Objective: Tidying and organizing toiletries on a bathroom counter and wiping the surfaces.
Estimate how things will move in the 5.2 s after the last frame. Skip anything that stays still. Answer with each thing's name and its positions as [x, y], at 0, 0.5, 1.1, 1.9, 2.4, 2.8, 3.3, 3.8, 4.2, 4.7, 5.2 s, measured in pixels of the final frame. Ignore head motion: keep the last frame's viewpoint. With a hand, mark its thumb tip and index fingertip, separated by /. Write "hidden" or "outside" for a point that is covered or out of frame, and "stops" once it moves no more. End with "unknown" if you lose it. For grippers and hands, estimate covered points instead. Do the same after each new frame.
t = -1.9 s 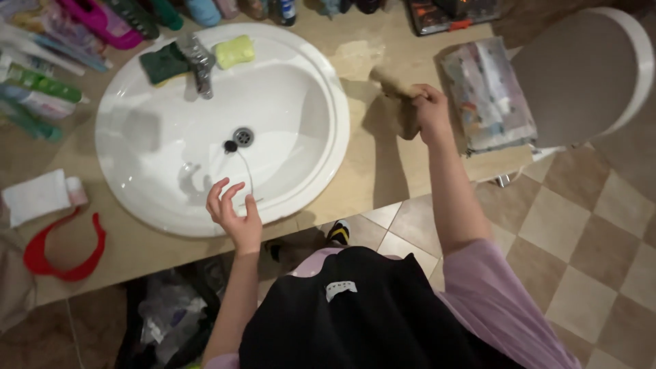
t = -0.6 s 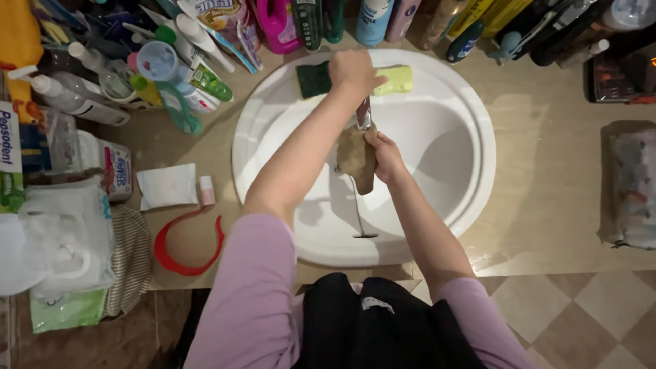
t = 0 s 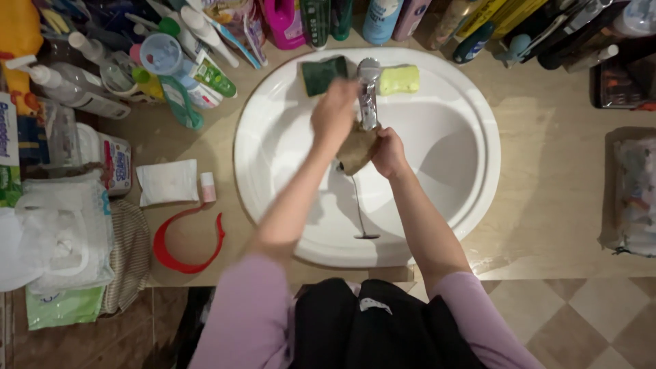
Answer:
brown cleaning cloth: [358, 150] [349, 149] [365, 137] [353, 137] [363, 140] [363, 137] [364, 147] [362, 132] [366, 134] [369, 141] [363, 135]
left hand: [356, 86]/[351, 91] [338, 131]/[336, 136] [354, 121]/[358, 121] [354, 123]/[353, 131] [353, 122]/[356, 126] [356, 122]/[356, 113] [341, 124]/[352, 136] [348, 119]/[351, 117] [366, 120]/[364, 112] [357, 123]/[366, 137] [352, 119]/[364, 122]
right hand: [378, 128]/[368, 126] [372, 137]/[374, 131] [375, 123]/[376, 113] [362, 120]/[352, 130] [374, 129]/[371, 134] [367, 127]/[363, 124] [377, 133]/[371, 143] [370, 138]/[375, 126] [377, 129]/[368, 129] [381, 133]/[371, 143] [366, 138]/[368, 130]

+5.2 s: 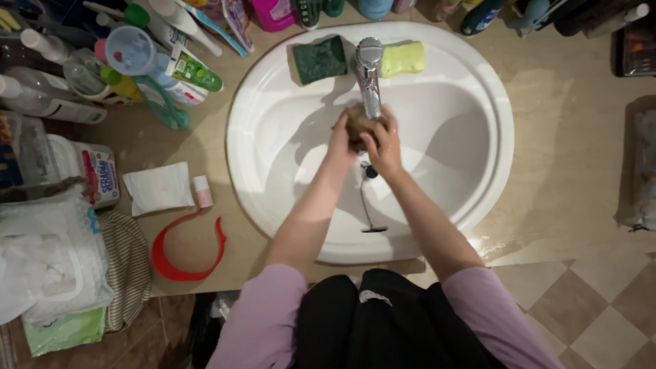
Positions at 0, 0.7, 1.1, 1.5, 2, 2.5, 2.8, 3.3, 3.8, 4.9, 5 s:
brown cleaning cloth: [359, 126] [340, 152] [330, 166] [321, 179] [313, 181] [317, 175] [326, 165] [336, 167] [351, 149] [346, 182] [348, 186]
chrome faucet handle: [369, 52] [369, 52] [369, 52] [369, 52] [366, 30] [373, 25] [342, 23] stops
left hand: [346, 109]/[360, 109] [366, 120]/[358, 134] [371, 129]/[361, 143] [309, 136]/[313, 141] [299, 132]/[311, 136] [297, 133]/[311, 134] [325, 128]/[327, 121] [331, 120]/[344, 124] [341, 109]/[349, 135] [353, 92]/[357, 124] [358, 93]/[360, 125]
right hand: [362, 132]/[364, 123] [375, 119]/[361, 128] [376, 129]/[365, 134] [370, 104]/[364, 90] [354, 37]/[371, 17] [351, 23]/[388, 5] [358, 127]/[364, 116] [387, 126]/[373, 141] [377, 109]/[372, 114] [350, 157]/[355, 159] [354, 163]/[359, 160]

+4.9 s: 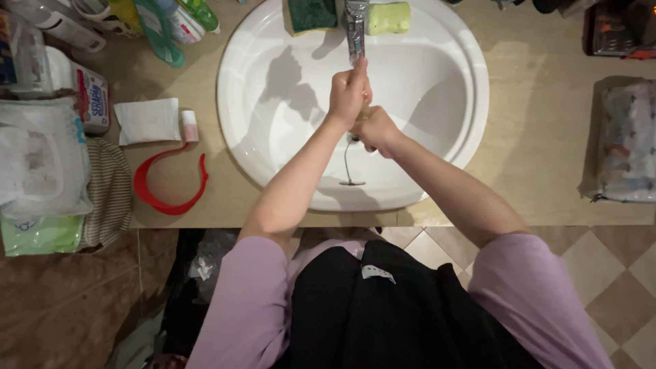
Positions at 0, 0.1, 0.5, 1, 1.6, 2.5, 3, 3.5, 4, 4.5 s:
brown cleaning cloth: [363, 113] [364, 116] [374, 126] [389, 122] [473, 167] [128, 333] [73, 301] outside stops
small flat white packet: [148, 121] [148, 121] [148, 121] [148, 121] [148, 121] [148, 121] [148, 121] [149, 125] [88, 64] [71, 122]
left hand: [360, 59]/[361, 93] [366, 59]/[363, 94] [378, 64]/[370, 96] [369, 114]/[366, 96] [386, 161]/[369, 136] [239, 226]/[217, 213] [179, 251]/[166, 238] [132, 272]/[120, 265] [78, 272]/[60, 269] [69, 222]/outside
right hand: [350, 127]/[355, 130] [354, 134]/[359, 131] [358, 142]/[363, 137] [393, 130]/[394, 110] [442, 148]/[445, 119] [252, 206]/[238, 183] [210, 198]/[198, 175] [120, 175]/[113, 153] [49, 103]/[8, 102] [34, 154]/outside

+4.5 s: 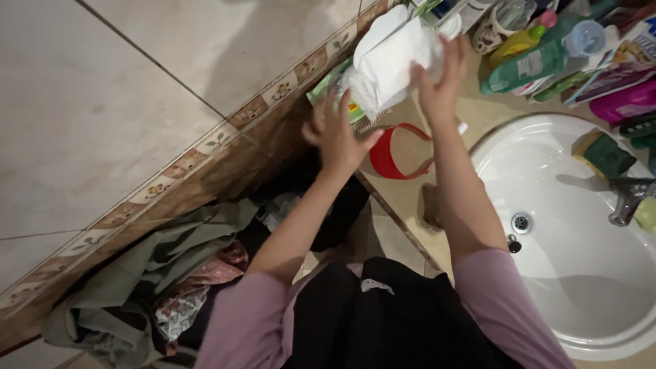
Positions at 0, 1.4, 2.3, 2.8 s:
small flat white packet: [398, 57] [349, 87] [602, 277] outside
stack of wipe packs and striped pouch: [379, 77] [356, 99] outside outside
left hand: [377, 130]/[347, 91] [343, 116]/[313, 117] [617, 320]/[586, 275] outside
right hand: [413, 72]/[432, 42] [371, 95]/[409, 67] outside outside

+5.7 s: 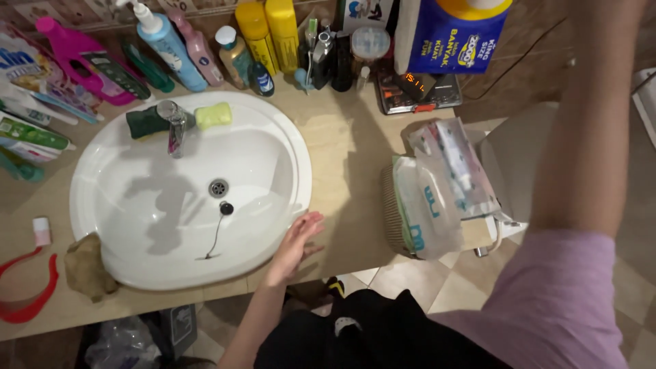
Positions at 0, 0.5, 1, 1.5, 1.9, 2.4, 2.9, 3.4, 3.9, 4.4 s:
white paper tissue: hidden [345, 211] [370, 155] [332, 163] [339, 233] [263, 288] [344, 160] [345, 132] [333, 229] [241, 285]
left hand: [312, 220]/[317, 212] [282, 210]/[292, 202] [216, 241]/[226, 231] [207, 250]/[214, 237] [238, 259]/[245, 246] [224, 302]/[225, 287] [195, 288]/[196, 277] [180, 279]/[183, 268] [209, 277]/[210, 266] [202, 308]/[200, 298]

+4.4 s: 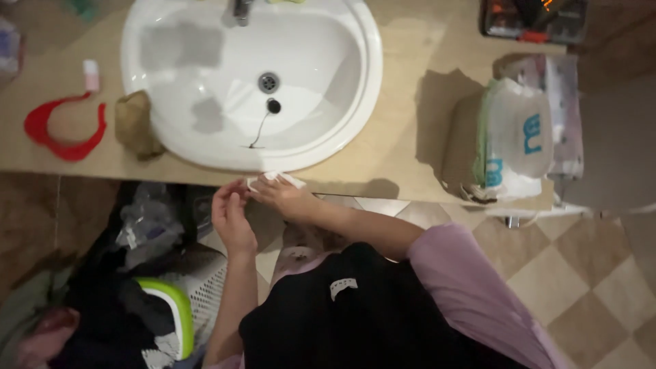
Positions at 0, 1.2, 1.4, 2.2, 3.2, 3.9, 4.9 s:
brown cleaning cloth: [137, 126] [137, 126] [137, 126] [137, 126] [137, 126] [137, 126] outside
white paper tissue: [275, 184] [151, 244] [118, 250] hidden hidden hidden hidden
red headband: [65, 129] [65, 129] [65, 129] [58, 148] [346, 145] [407, 73] hidden
small pink bottle with white cap: [91, 76] [91, 76] [91, 76] [91, 76] [91, 76] [91, 76] [75, 114]
left hand: [235, 194]/[234, 184] [146, 246]/[147, 242] [112, 259]/[119, 249] [10, 185]/[4, 180] [296, 202]/[301, 179] [128, 211]/[96, 196] outside
right hand: [278, 206]/[251, 187] [212, 149]/[196, 131] [195, 137]/[183, 116] [94, 161]/[54, 136] [343, 178]/[343, 169] [357, 101]/[380, 84] outside

